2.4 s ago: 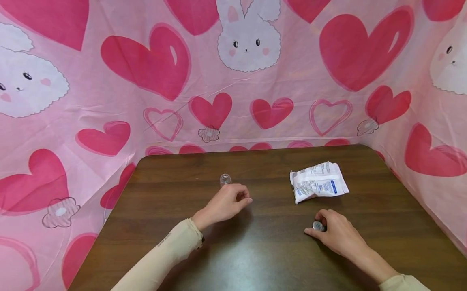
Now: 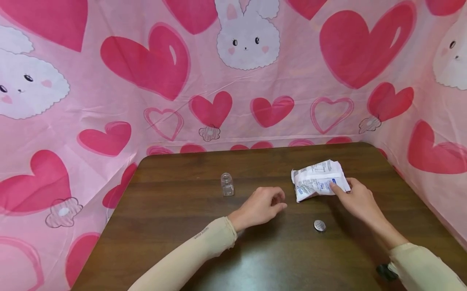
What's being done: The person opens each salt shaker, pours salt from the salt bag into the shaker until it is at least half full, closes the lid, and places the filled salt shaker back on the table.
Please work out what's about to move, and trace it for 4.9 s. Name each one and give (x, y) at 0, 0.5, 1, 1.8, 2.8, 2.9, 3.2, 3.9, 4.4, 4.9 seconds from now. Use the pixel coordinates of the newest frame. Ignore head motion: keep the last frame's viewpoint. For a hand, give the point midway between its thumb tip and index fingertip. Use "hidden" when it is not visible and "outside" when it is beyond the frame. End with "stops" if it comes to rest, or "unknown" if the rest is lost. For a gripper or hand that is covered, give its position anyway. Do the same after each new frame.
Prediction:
white salt bag with blue print: (320, 179) (319, 179) (318, 179) (317, 180) (315, 179) (314, 179) (313, 179) (308, 180) (302, 181) (297, 184)
left hand: (287, 206) (289, 203) (289, 202) (291, 195) (297, 189) (298, 189) (300, 189) (295, 185) (290, 183) (286, 196)
right hand: (341, 184) (336, 182) (333, 181) (331, 180) (329, 180) (328, 180) (327, 180) (321, 180) (313, 179) (306, 180)

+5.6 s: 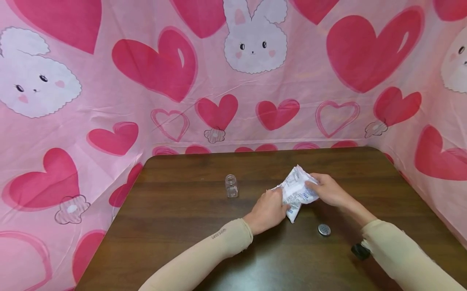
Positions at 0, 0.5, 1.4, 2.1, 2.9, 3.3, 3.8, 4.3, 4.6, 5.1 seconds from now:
white salt bag with blue print: (296, 191) (293, 192) (289, 195) (287, 194) (289, 192) (290, 186) (293, 174) (291, 165) (291, 163) (290, 162)
left hand: (288, 205) (286, 208) (294, 172) (291, 173) (287, 176) (290, 171) (293, 156) (290, 146) (290, 143) (289, 141)
right hand: (305, 183) (302, 183) (300, 181) (296, 180) (291, 199) (291, 197) (293, 196) (282, 198) (274, 187) (272, 186)

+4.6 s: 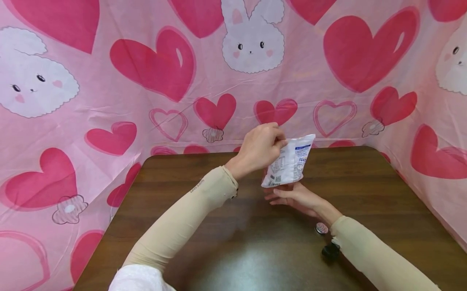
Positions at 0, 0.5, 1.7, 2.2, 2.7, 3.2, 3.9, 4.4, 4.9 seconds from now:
white salt bag with blue print: (289, 162) (288, 161) (277, 159) (272, 159) (267, 159) (262, 160) (257, 160) stops
left hand: (287, 143) (286, 141) (270, 143) (260, 146) (251, 149) (242, 155) (234, 158) (232, 159) (230, 161)
right hand: (272, 186) (270, 185) (269, 176) (267, 175) (265, 173) (262, 174) (258, 173) stops

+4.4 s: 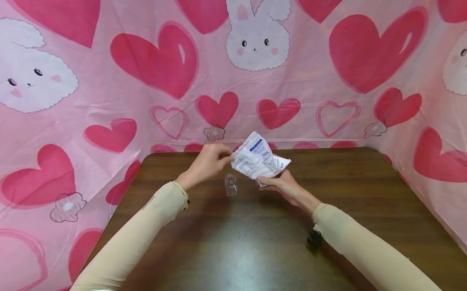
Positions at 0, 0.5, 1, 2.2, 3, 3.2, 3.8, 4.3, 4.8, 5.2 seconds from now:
left hand: (234, 159) (233, 161) (231, 163) (229, 167) (228, 168) stops

